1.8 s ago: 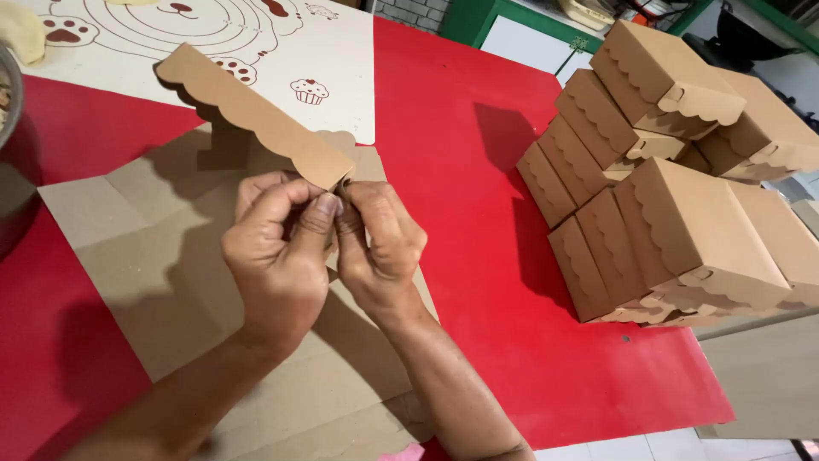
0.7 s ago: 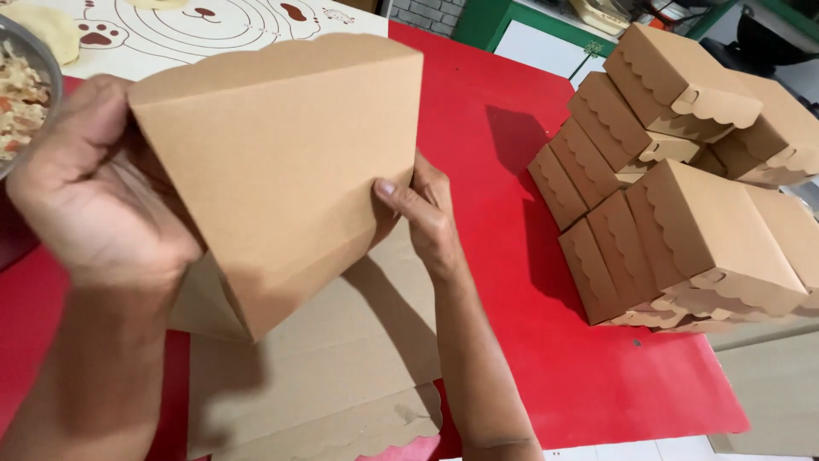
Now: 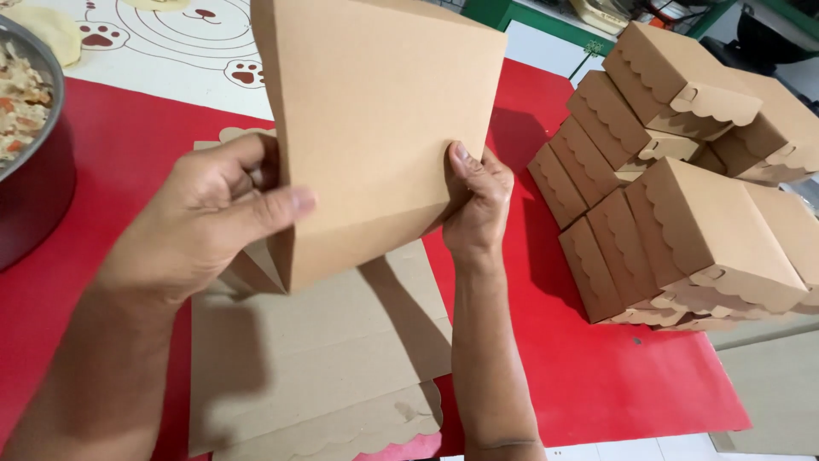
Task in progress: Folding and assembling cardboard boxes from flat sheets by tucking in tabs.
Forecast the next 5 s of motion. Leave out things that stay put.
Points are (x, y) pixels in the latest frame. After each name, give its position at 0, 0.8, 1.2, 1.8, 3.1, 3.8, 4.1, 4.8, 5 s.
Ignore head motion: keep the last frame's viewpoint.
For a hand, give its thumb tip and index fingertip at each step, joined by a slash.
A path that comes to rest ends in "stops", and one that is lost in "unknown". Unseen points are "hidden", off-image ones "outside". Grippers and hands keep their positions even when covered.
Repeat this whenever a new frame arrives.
brown cardboard box with scalloped lid: (371, 141) (237, 114) (217, 99) (226, 123) (237, 150) (222, 171) (270, 109) (271, 91) (244, 97)
left hand: (306, 204)/(328, 166) (301, 141)/(313, 175) (265, 127)/(253, 196) (291, 127)/(297, 158) (308, 159)/(303, 176) (289, 172)/(285, 174) (241, 147)/(202, 107) (212, 161)/(193, 110) (239, 169)/(199, 167)
right hand: (456, 148)/(446, 145) (316, 222)/(382, 147) (343, 224)/(388, 140) (373, 191)/(379, 169) (399, 174)/(402, 193) (393, 180)/(392, 171) (369, 214)/(355, 186) (365, 228)/(375, 191) (393, 206)/(402, 177)

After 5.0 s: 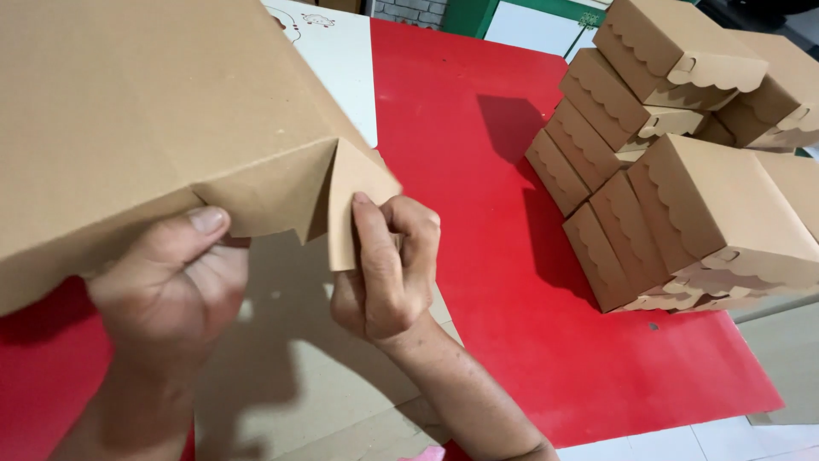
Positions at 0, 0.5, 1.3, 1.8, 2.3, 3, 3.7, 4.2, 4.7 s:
brown cardboard box with scalloped lid: (186, 134) (181, 195) (211, 211) (195, 190) (193, 186) (202, 172) (196, 178) (179, 175) (194, 212)
left hand: (198, 206)/(153, 209) (272, 214)/(244, 175) (286, 207)/(266, 177) (293, 206)/(295, 180) (296, 199)/(288, 172) (293, 211)/(295, 188) (301, 198)/(280, 173) (292, 194)/(273, 167) (299, 202)/(299, 185)
right hand: (362, 229)/(365, 199) (358, 215)/(357, 214) (364, 199)/(349, 205) (344, 201)/(339, 212) (343, 200)/(341, 203) (338, 198)/(340, 209) (331, 196)/(335, 199) (326, 201)/(330, 194) (341, 198)/(339, 199)

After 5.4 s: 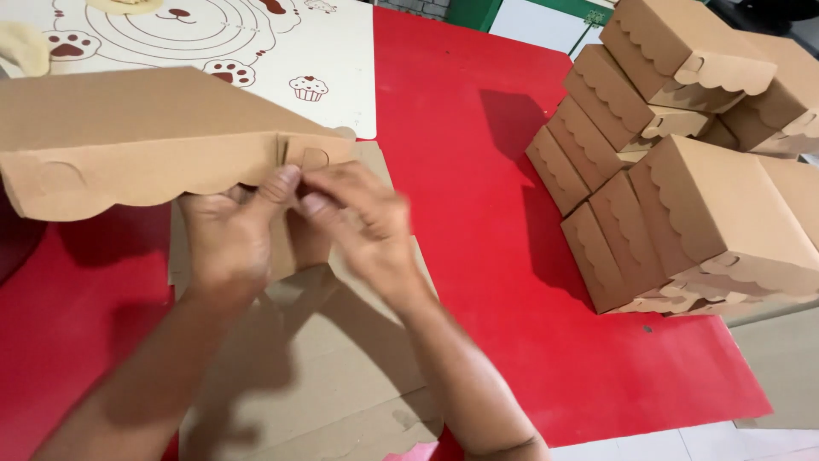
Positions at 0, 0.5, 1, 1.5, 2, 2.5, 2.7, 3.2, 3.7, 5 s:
brown cardboard box with scalloped lid: (192, 147) (233, 167) (339, 161) (306, 320) (316, 202) (331, 210) (338, 213) (352, 260) (401, 240) (304, 264)
left hand: (293, 161)/(270, 129) (93, 139)/(87, 72) (206, 193)/(222, 164) (347, 293)/(351, 267) (305, 164)/(308, 166) (318, 176)/(320, 169) (324, 184)/(394, 201) (416, 305)/(420, 305) (424, 279)/(422, 290) (377, 314)/(378, 320)
right hand: (317, 195)/(313, 171) (377, 153)/(362, 162) (498, 123)/(508, 188) (351, 199)/(326, 178) (355, 289)/(393, 219) (344, 282)/(417, 201) (380, 250)/(414, 206) (486, 260)/(462, 266) (508, 274)/(495, 282) (423, 267)/(433, 282)

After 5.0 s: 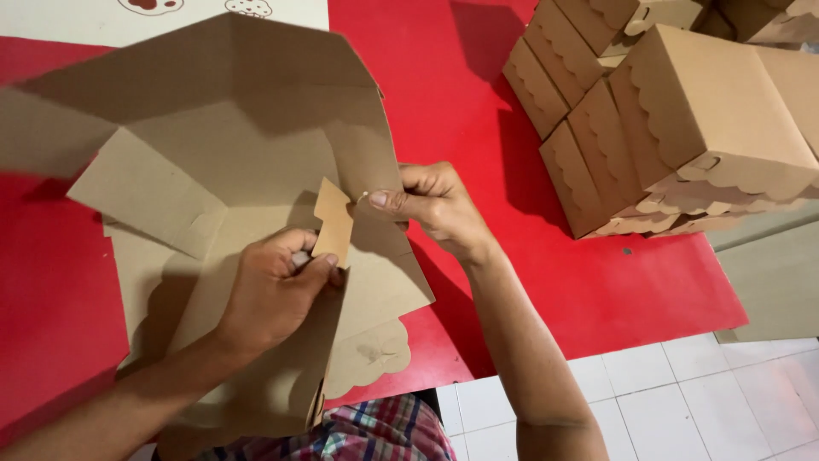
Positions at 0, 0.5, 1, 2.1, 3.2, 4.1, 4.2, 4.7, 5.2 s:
brown cardboard box with scalloped lid: (237, 205) (213, 210) (200, 225) (195, 232) (166, 227) (168, 234) (169, 235) (167, 236) (125, 248)
left hand: (332, 256)/(333, 262) (298, 247)/(292, 264) (299, 261)/(289, 277) (305, 263)/(304, 278) (285, 246)/(283, 264) (276, 256)/(273, 266) (270, 256)/(267, 269) (266, 258)/(259, 283) (277, 258)/(260, 287)
right hand: (371, 200)/(383, 216) (333, 232)/(362, 236) (320, 245)/(356, 253) (326, 250)/(370, 250) (296, 250)/(301, 260) (306, 264)/(322, 282) (303, 267)/(319, 287) (294, 270)/(297, 287) (257, 300)/(265, 300)

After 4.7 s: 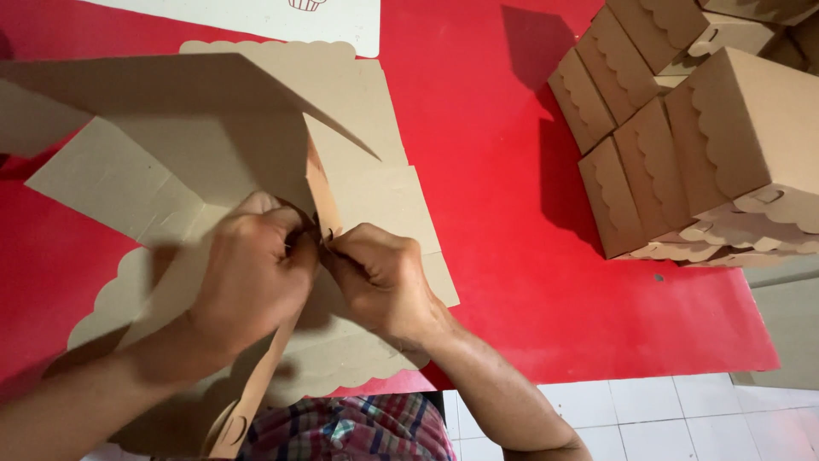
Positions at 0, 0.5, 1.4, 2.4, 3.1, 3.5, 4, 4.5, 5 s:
brown cardboard box with scalloped lid: (211, 205) (174, 212) (223, 237) (208, 226) (251, 217) (251, 212) (255, 227) (257, 217) (257, 218)
left hand: (301, 237)/(292, 262) (313, 239)/(293, 266) (252, 313)/(307, 268) (178, 78)/(160, 39) (238, 134)/(233, 138) (269, 166)/(263, 185) (285, 201)/(237, 243) (303, 218)/(236, 245) (297, 221)/(234, 248)
right hand: (328, 253)/(330, 269) (294, 277)/(301, 278) (266, 265)/(308, 120) (296, 238)/(310, 134) (336, 165)/(337, 148) (318, 171)/(323, 149) (325, 181)/(317, 165) (325, 187)/(311, 171) (325, 195)/(316, 178)

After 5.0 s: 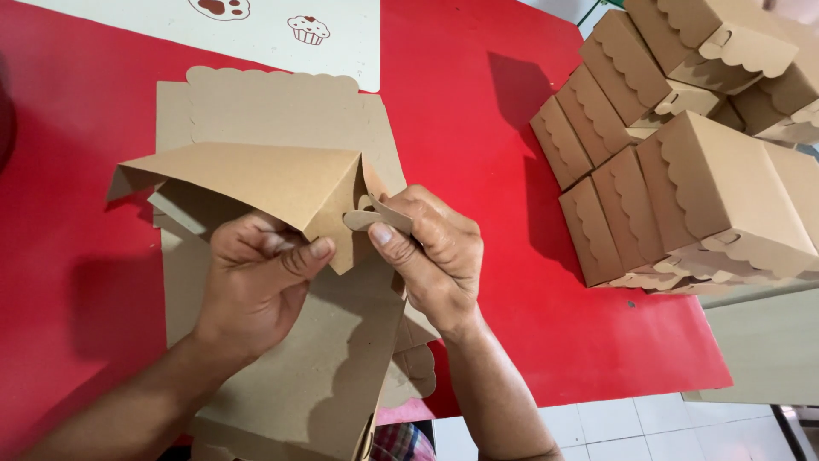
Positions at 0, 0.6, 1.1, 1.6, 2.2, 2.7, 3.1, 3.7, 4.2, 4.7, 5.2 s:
brown cardboard box with scalloped lid: (301, 250) (302, 251) (296, 247) (291, 265) (272, 276) (252, 271) (137, 287) (209, 238) (194, 240) (202, 231) (255, 217)
left hand: (331, 252)/(270, 277) (326, 247)/(286, 270) (325, 265)/(321, 236) (282, 281)/(287, 241) (273, 288)/(277, 241) (269, 267)/(289, 267) (283, 280)/(283, 278) (352, 337)/(359, 340) (328, 183)/(364, 227) (367, 201)/(368, 229) (389, 286)/(391, 296)
right hand: (375, 231)/(365, 215) (370, 232)/(360, 224) (360, 239)/(355, 238) (335, 258)/(338, 253) (319, 263)/(322, 257) (320, 262)/(318, 258) (313, 315)/(304, 263) (326, 278)/(379, 123) (380, 286)/(382, 222) (345, 344)/(363, 238) (356, 244)/(393, 155)

